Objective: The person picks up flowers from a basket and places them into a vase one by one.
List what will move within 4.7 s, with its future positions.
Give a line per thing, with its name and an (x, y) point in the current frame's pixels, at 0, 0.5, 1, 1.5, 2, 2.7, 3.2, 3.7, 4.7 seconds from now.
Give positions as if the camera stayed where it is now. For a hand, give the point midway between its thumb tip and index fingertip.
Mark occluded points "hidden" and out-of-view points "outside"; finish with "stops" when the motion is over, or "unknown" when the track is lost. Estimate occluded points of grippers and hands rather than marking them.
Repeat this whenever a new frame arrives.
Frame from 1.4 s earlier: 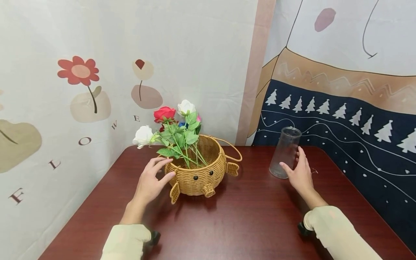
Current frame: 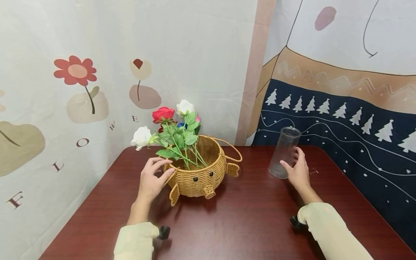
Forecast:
clear glass vase: (283, 153) (277, 154) (270, 156) (263, 155) (257, 156) stops
right hand: (283, 154) (277, 155) (270, 156) (263, 157) (257, 158) (254, 158) (258, 158) (252, 155) (215, 138)

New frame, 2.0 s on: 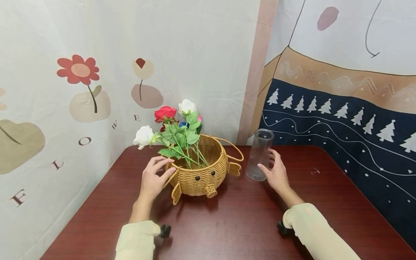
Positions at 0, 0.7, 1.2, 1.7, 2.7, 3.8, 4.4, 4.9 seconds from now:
right hand: (259, 157) (256, 158) (260, 158) (254, 154) (217, 137) (190, 139) (184, 147) (187, 145)

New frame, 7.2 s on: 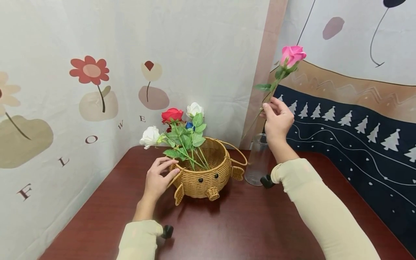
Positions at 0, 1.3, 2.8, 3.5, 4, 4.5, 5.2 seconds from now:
pink rose: (276, 85) (275, 100) (261, 124) (260, 131) stops
right hand: (261, 100) (269, 113) (248, 128) (217, 133) (199, 135) (188, 144) (183, 159)

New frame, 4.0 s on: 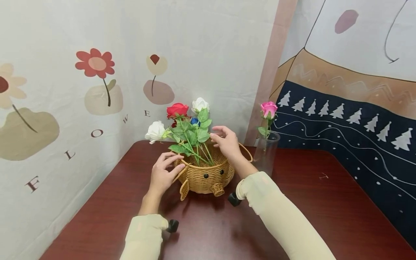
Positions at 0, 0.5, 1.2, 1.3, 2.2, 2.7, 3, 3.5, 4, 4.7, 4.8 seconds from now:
large white rose: (174, 139) (174, 139) (175, 138) (175, 138) (176, 135) (188, 127) (203, 117) (220, 108) (243, 96) (273, 84) (279, 82)
right hand: (205, 131) (194, 140) (188, 155) (188, 156) (192, 154) (195, 146) (200, 139) (211, 131) (230, 118) (258, 105) (261, 104)

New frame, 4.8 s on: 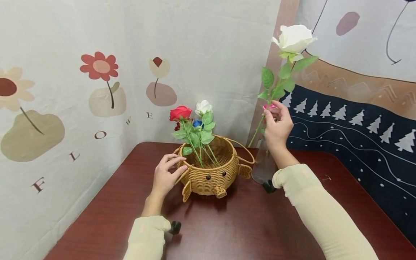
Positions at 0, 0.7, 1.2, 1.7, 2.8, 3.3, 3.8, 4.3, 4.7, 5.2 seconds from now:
large white rose: (281, 83) (297, 73) (296, 84) (284, 112) (292, 115) (291, 109) (281, 125) stops
right hand: (263, 105) (283, 95) (285, 103) (283, 118) (282, 125) (283, 119) (281, 128) (270, 135) (253, 138) (235, 137)

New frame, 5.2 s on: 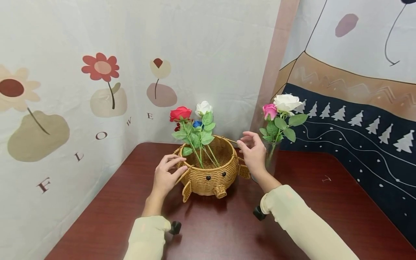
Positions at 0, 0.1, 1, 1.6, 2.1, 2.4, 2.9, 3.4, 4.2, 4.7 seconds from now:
red rose: (187, 131) (187, 131) (187, 131) (187, 131) (187, 131) (187, 131) (188, 132) (188, 133) (196, 128) (211, 115)
right hand: (235, 137) (232, 137) (205, 133) (196, 140) (190, 149) (188, 155) (188, 157) (190, 152) (196, 146) (204, 138)

